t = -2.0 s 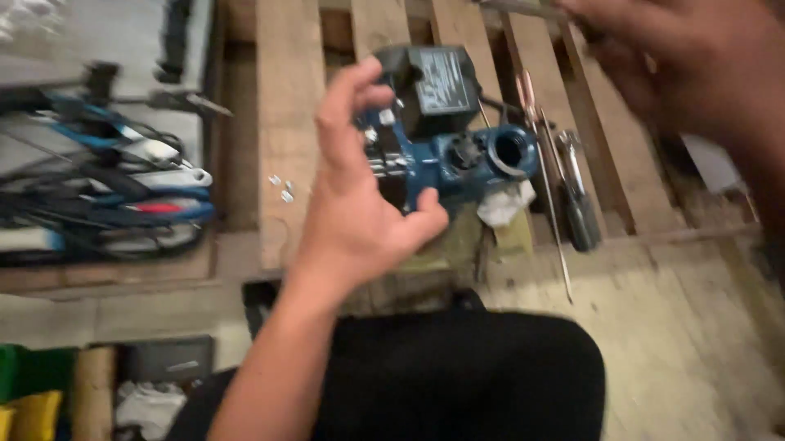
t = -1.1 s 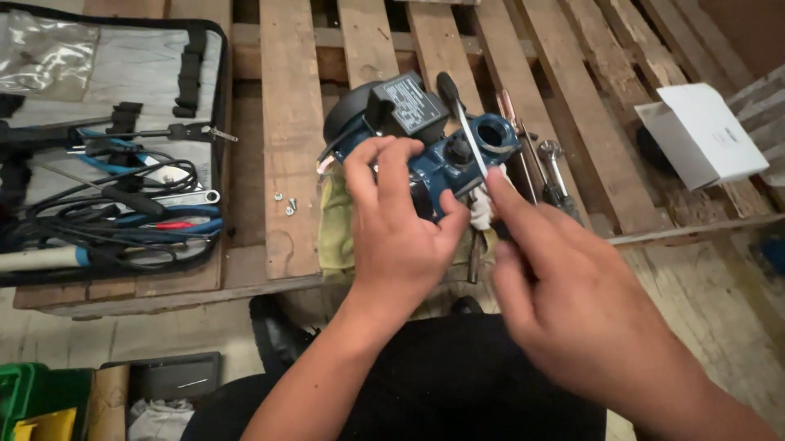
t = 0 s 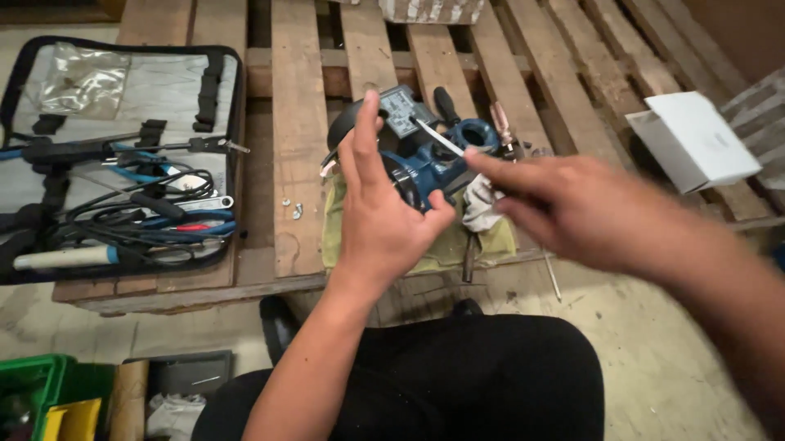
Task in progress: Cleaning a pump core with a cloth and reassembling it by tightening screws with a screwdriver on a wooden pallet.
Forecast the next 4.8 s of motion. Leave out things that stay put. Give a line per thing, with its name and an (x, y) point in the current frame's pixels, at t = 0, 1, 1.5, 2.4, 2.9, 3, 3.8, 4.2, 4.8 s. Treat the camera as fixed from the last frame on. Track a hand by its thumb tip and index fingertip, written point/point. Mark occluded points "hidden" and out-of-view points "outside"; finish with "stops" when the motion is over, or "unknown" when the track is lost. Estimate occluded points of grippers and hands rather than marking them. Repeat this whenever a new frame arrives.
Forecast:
blue water pump: (415, 157) (418, 155) (410, 145) (408, 148) (403, 146) (401, 144) (410, 146) (410, 135) (413, 133)
black-handled flathead screwdriver: (476, 159) (497, 134) (499, 169) (459, 164) (459, 146) (460, 141) (491, 117) (479, 155) (465, 140)
left hand: (434, 196)/(372, 98) (438, 195)/(374, 125) (402, 187)/(358, 99) (380, 138)/(350, 118) (378, 152)/(347, 101) (379, 155)/(350, 102) (410, 182)/(374, 122) (440, 173)/(391, 129) (438, 169)/(398, 129)
right hand: (501, 212)/(467, 160) (535, 181)/(498, 131) (544, 212)/(501, 162) (494, 219)/(458, 160) (502, 188)/(461, 151) (504, 172)/(466, 147) (537, 167)/(489, 104) (506, 214)/(478, 151) (487, 197)/(468, 139)

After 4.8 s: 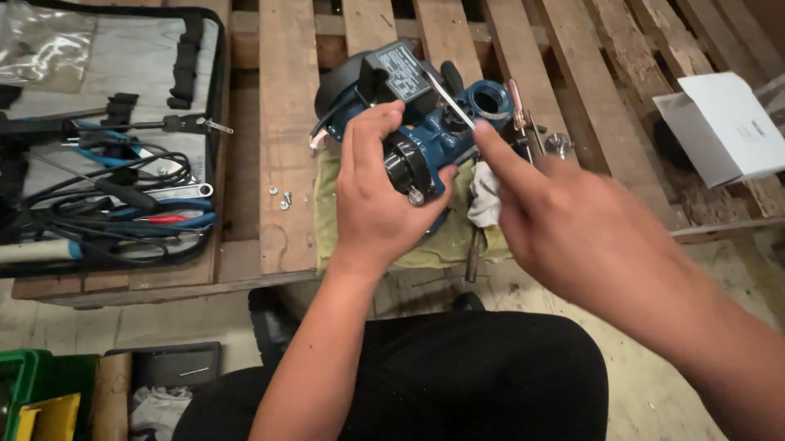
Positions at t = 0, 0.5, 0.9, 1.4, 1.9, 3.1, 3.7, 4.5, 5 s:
blue water pump: (417, 123) (408, 122) (412, 118) (418, 116) (419, 124) (415, 125) (414, 126) (412, 126) (411, 146)
black-handled flathead screwdriver: (478, 132) (472, 123) (481, 107) (475, 107) (472, 129) (462, 102) (488, 151) (477, 144) (489, 48)
left hand: (446, 165)/(399, 118) (444, 174)/(398, 127) (456, 171)/(405, 122) (455, 169)/(383, 116) (421, 174)/(381, 108) (394, 177)/(378, 105) (393, 170)/(366, 100) (392, 176)/(373, 103) (386, 186)/(384, 121)
right hand: (502, 200)/(482, 130) (513, 179)/(478, 122) (519, 150)/(487, 110) (514, 153)/(477, 111) (505, 182)/(473, 131) (485, 106)/(464, 84) (511, 217)/(489, 148) (503, 202)/(471, 144) (545, 68)/(481, 67)

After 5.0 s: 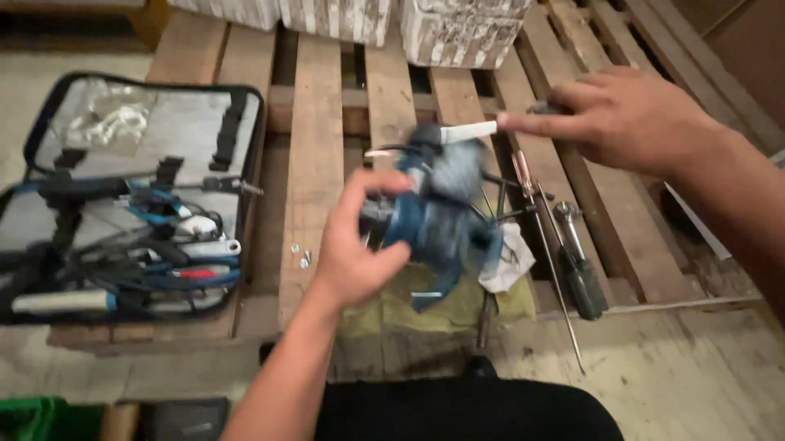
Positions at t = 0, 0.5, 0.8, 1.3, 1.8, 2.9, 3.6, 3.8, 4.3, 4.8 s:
blue water pump: (435, 211) (451, 206) (457, 213) (448, 181) (457, 181) (458, 190) (458, 190) (457, 192) (458, 196) (453, 189)
black-handled flathead screwdriver: (505, 125) (564, 202) (546, 192) (507, 112) (553, 130) (507, 212) (548, 205) (531, 231) (506, 220) (512, 206)
left hand: (411, 245)/(412, 189) (423, 238)/(417, 188) (439, 262)/(424, 199) (451, 221)/(429, 173) (463, 230)/(433, 198) (464, 232)/(441, 204) (455, 234)/(430, 218) (454, 236)/(428, 219) (448, 243)/(422, 221) (451, 234)/(429, 209)
right hand: (556, 142)/(498, 142) (568, 231)/(558, 178) (531, 203)/(535, 176) (506, 132)/(497, 107) (545, 169)/(548, 137) (523, 273)/(505, 208) (576, 259)/(548, 196) (555, 289)/(531, 224) (517, 283)/(509, 214) (535, 260)/(509, 204)

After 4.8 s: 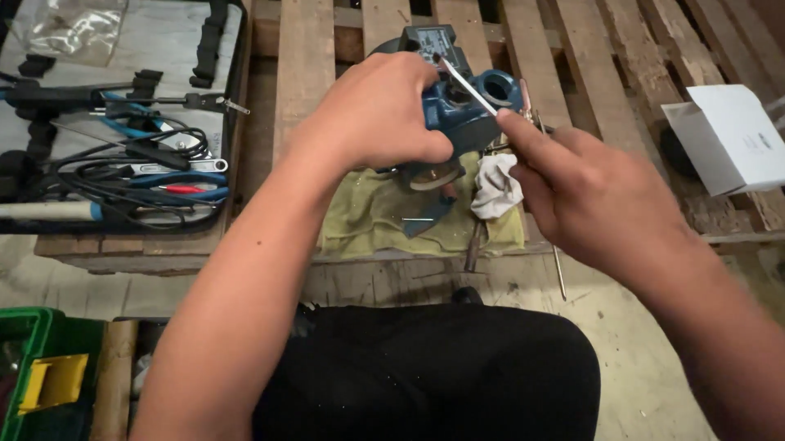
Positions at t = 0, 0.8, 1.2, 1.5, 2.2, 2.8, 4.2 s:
black-handled flathead screwdriver: (500, 118) (508, 106) (507, 103) (506, 81) (503, 130) (473, 135) (519, 86)
left hand: (436, 148)/(414, 120) (439, 143)/(388, 77) (425, 142)/(389, 82) (423, 138)/(387, 75) (431, 133)/(400, 80) (433, 136)/(416, 94) (437, 131)/(425, 86)
right hand: (520, 175)/(497, 115) (533, 148)/(511, 108) (535, 143)/(511, 104) (542, 110)/(511, 84) (511, 185)/(508, 119) (466, 190)/(482, 131) (567, 127)/(525, 75)

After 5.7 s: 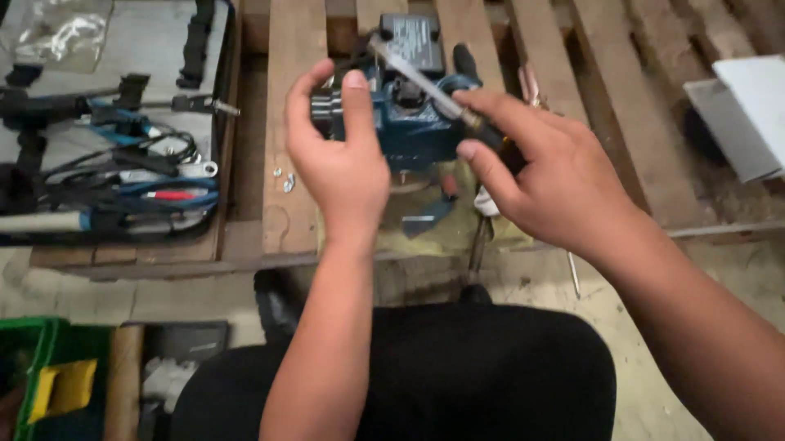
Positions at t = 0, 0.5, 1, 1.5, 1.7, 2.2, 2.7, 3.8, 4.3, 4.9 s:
blue water pump: (405, 98) (409, 104) (431, 136) (431, 136) (431, 136) (415, 92) (407, 93) (411, 85) (403, 85) (404, 81)
black-handled flathead screwdriver: (469, 119) (482, 112) (738, 424) (744, 372) (657, 302) (482, 138) (459, 115) (461, 79) (466, 92) (453, 82)
left hand: (352, 80)/(335, 67) (376, 91)/(344, 65) (347, 253)/(261, 173) outside outside/(281, 391) (431, 140)/(387, 75) (428, 119)/(365, 42) (396, 91)/(376, 62) (411, 121)/(369, 64) (407, 111)/(365, 63)
right hand: (470, 152)/(464, 99) (485, 149)/(480, 89) (719, 435)/(713, 402) (726, 399)/(719, 362) (646, 343)/(657, 285) (503, 188)/(485, 111) (499, 181)/(456, 111) (496, 127)/(457, 80) (499, 142)/(465, 91) (485, 130)/(454, 80)

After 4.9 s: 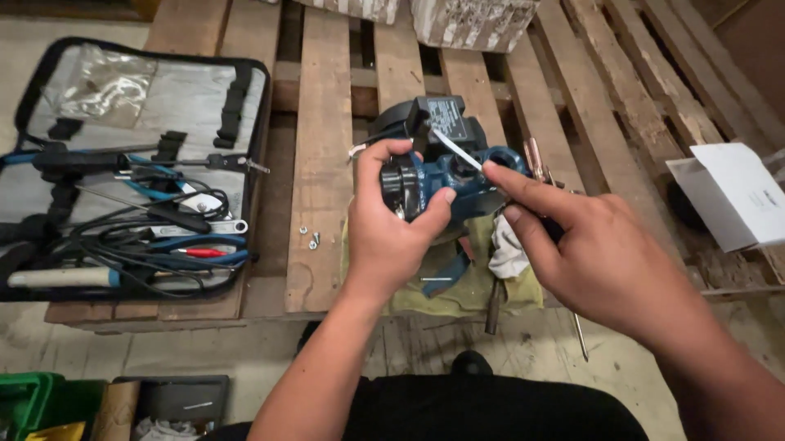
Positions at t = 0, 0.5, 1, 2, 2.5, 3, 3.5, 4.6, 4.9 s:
black-handled flathead screwdriver: (487, 172) (481, 174) (485, 161) (470, 173) (478, 159) (489, 176) (503, 197) (516, 147) (564, 170)
left hand: (446, 195)/(409, 151) (433, 206)/(413, 144) (433, 200)/(412, 145) (423, 210)/(413, 148) (430, 206)/(415, 147) (441, 195)/(411, 140) (453, 199)/(411, 153) (444, 207)/(408, 144) (448, 200)/(415, 153)
right hand: (517, 216)/(486, 168) (502, 239)/(482, 173) (527, 212)/(486, 164) (520, 216)/(479, 176) (537, 170)/(494, 165) unknown

